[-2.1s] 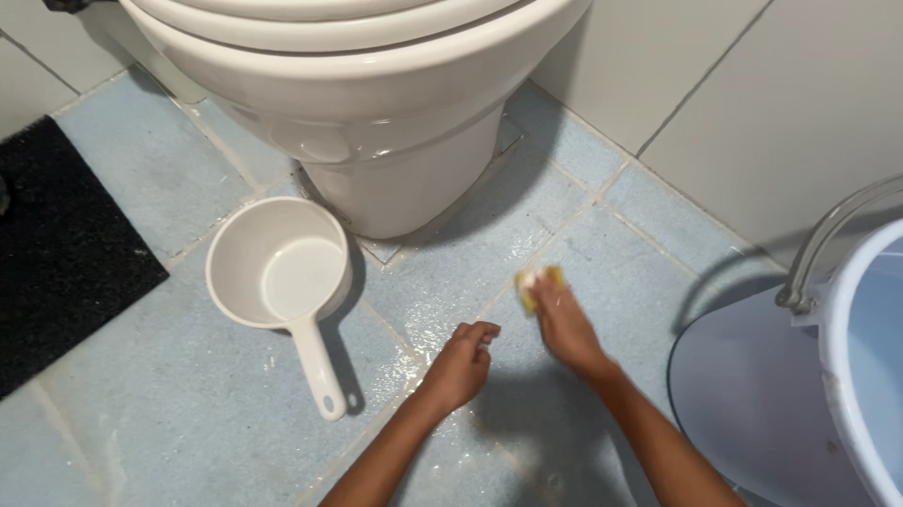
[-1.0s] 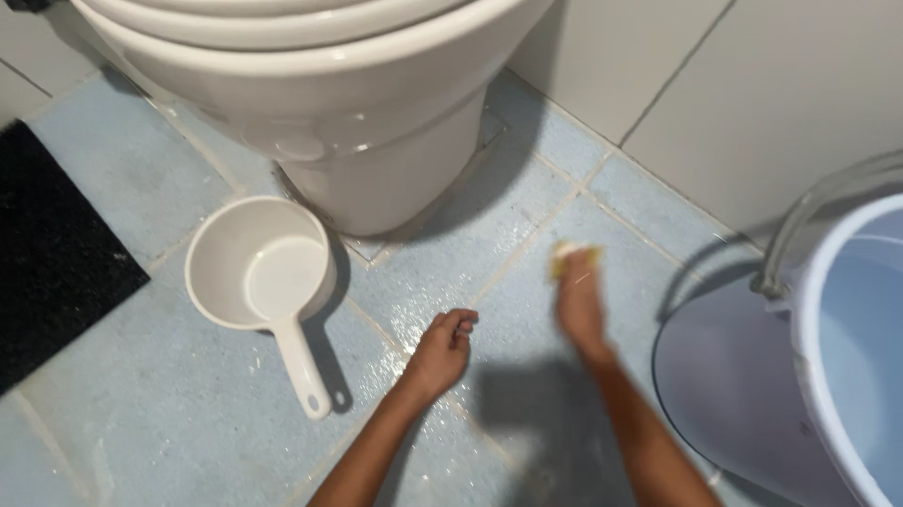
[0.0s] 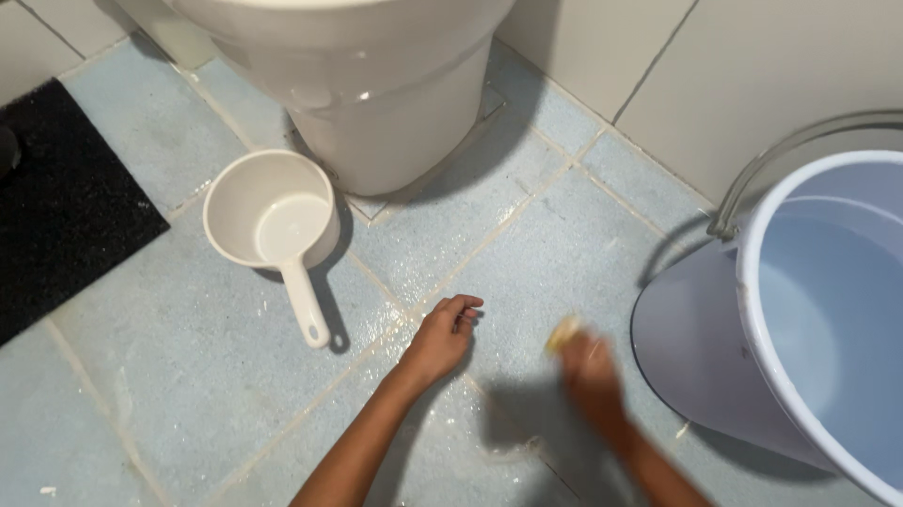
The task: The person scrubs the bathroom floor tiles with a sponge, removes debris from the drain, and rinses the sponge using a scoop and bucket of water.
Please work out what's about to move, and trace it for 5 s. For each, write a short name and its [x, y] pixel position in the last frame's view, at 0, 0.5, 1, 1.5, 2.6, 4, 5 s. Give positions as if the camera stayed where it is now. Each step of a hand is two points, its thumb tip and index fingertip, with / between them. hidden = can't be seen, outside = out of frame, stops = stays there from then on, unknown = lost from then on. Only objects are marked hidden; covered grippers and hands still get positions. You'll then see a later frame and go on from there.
yellow sponge: [566, 335] [499, 349] [505, 352] [452, 324] [436, 334] [408, 207] [530, 140]
left hand: [467, 321]/[480, 308] [485, 324]/[493, 318] [449, 335]/[457, 329] [432, 333]/[439, 325] [371, 337]/[357, 302] [361, 306]/[369, 280] [409, 290]/[422, 268]
right hand: [562, 347]/[565, 352] [492, 349]/[506, 351] [493, 356]/[506, 355] [450, 329]/[458, 327] [432, 323]/[449, 328] [406, 210]/[402, 215] [516, 148]/[514, 139]

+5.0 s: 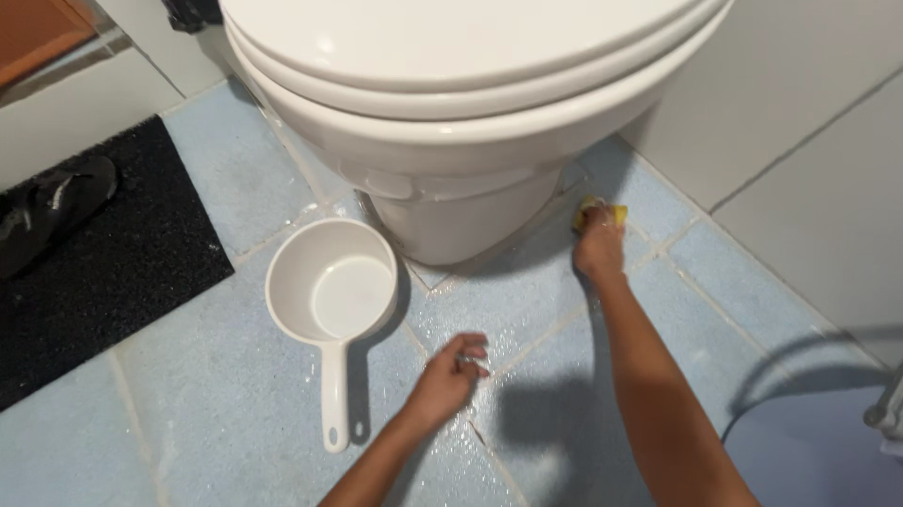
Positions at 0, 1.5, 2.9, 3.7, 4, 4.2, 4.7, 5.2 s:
yellow sponge: [598, 215] [544, 284] [490, 379] [501, 379] [463, 368] [432, 360] [321, 377] [296, 396]
white plastic water scoop: [333, 287] [333, 287] [630, 305] [656, 317] [645, 286] stops
left hand: [467, 371]/[481, 346] [484, 341]/[493, 314] [607, 380]/[617, 380] [643, 397]/[645, 368] [494, 352]/[499, 331] [430, 360]/[423, 334] [329, 362]/[335, 363] [268, 370]/[299, 369]
right hand: [584, 222]/[581, 212] [546, 298]/[547, 284] [477, 408]/[483, 377] [490, 392]/[498, 367] [463, 382]/[460, 371] [446, 358]/[434, 357] [347, 360]/[342, 375] [318, 391]/[321, 391]

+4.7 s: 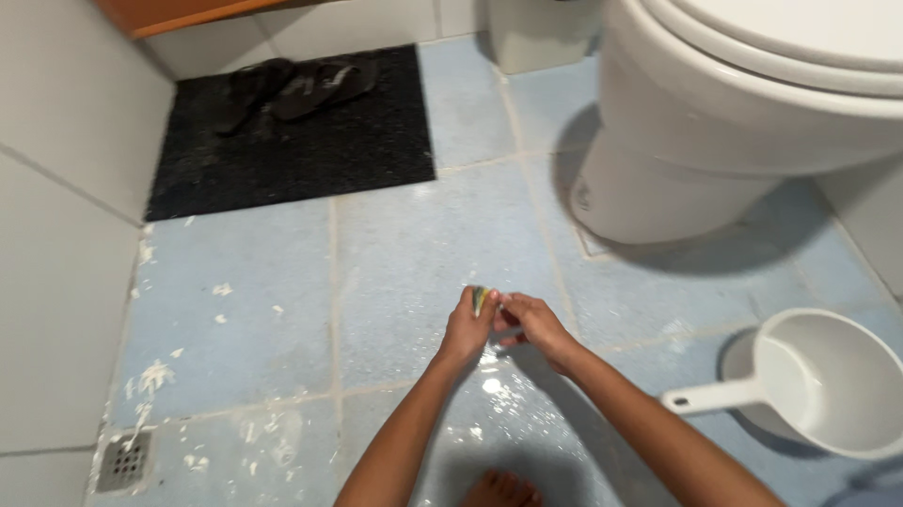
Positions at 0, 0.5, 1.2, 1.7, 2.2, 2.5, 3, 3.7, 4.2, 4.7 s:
yellow sponge: [480, 300] [445, 307] [369, 277] [386, 303] [391, 278] [381, 250] [324, 247] [283, 273] [247, 229] [240, 220]
left hand: [497, 290]/[490, 297] [441, 276]/[453, 291] [390, 282]/[363, 259] [405, 309]/[407, 286] [402, 292]/[409, 274] [386, 256]/[384, 229] [330, 252]/[317, 231] [239, 249]/[239, 240] [176, 207]/[168, 207] [152, 282]/[147, 277]
right hand: [509, 297]/[493, 308] [467, 311]/[462, 315] [490, 323]/[482, 315] [485, 308]/[475, 304] [454, 306]/[442, 305] [440, 304]/[430, 306] [393, 276]/[384, 281] [298, 291]/[292, 260] [270, 245]/[258, 223] [259, 239]/[249, 215]

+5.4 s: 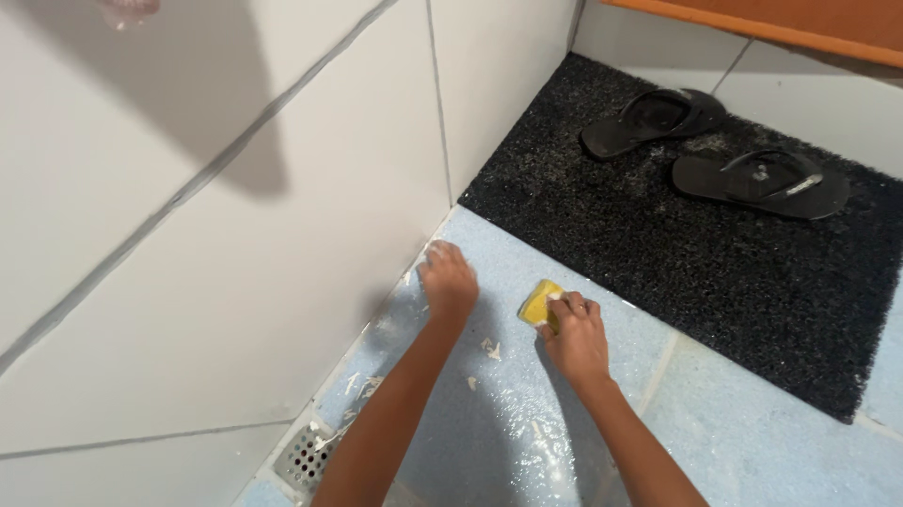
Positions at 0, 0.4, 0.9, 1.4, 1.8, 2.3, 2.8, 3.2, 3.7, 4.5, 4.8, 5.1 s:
yellow sponge: [542, 304] [544, 300] [548, 301] [551, 305] [552, 301] [544, 301] [544, 326] [556, 349] stops
clump of white debris: [368, 387] [368, 387] [368, 387] [368, 387] [368, 387] [367, 389] [342, 425] [319, 458] [346, 472] [333, 470] [349, 469] [364, 476]
left hand: [469, 258]/[449, 234] [464, 262]/[446, 232] [453, 297]/[448, 266] [440, 307]/[425, 278] [529, 347]/[521, 305] [426, 345]/[413, 311] [354, 430]/[348, 407] [450, 421]/[449, 384] [357, 484]/[341, 450] outside outside outside
right hand: [546, 331]/[553, 300] [547, 329]/[556, 302] [552, 329]/[559, 302] [551, 332]/[562, 305] [552, 327]/[561, 304] [547, 329]/[555, 305] [544, 346]/[551, 317] [509, 456]/[534, 422] [380, 503]/[365, 465] [377, 489]/[330, 479] [387, 482]/[351, 479] [364, 476]/[353, 470]

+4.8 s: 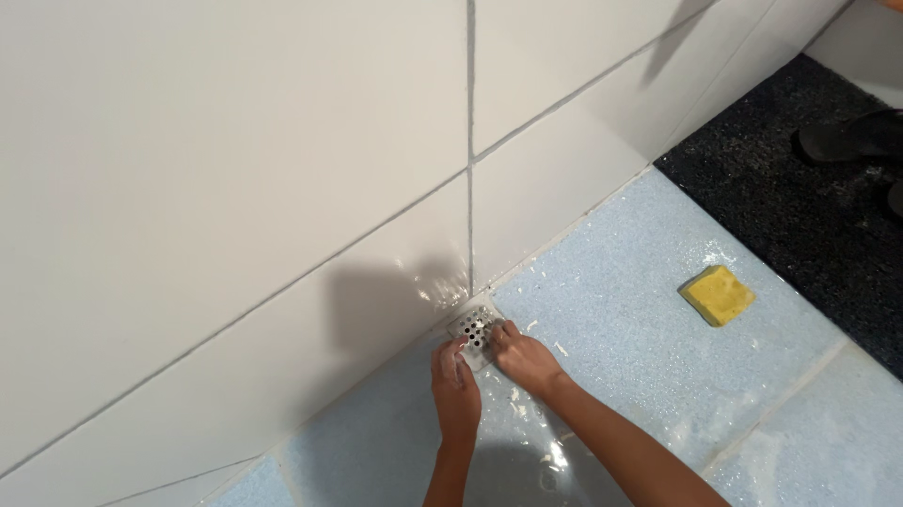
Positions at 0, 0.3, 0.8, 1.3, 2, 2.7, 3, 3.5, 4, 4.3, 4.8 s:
clump of white debris: [490, 328] [521, 333] [710, 338] outside outside outside hidden hidden hidden hidden hidden
left hand: [459, 358]/[465, 340] [477, 354]/[484, 338] [653, 328]/[676, 329] [793, 335]/[793, 344] outside outside outside outside [764, 271]/[770, 292] [584, 281]/[585, 282] [534, 458]/[548, 426]
right hand: [520, 350]/[491, 336] [524, 332]/[515, 324] [720, 335]/[699, 319] outside outside outside outside outside outside [733, 276]/[717, 288] [514, 341]/[509, 307]

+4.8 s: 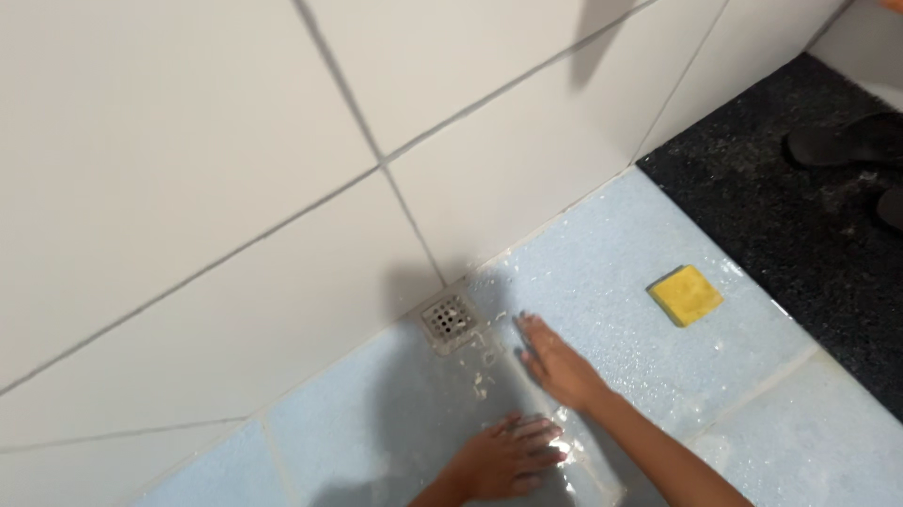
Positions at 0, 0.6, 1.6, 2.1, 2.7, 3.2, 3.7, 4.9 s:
small wad of white debris: [478, 377] [474, 314] [503, 340] [518, 358] [846, 380] outside outside hidden
left hand: [538, 473]/[555, 441] [497, 357]/[467, 311] [510, 357]/[521, 349] [524, 356]/[530, 350] [824, 367]/[831, 356] outside outside outside
right hand: [523, 351]/[521, 316] [547, 337]/[559, 310] [550, 318]/[554, 297] [584, 331]/[571, 322] [824, 334]/[802, 341] outside outside outside

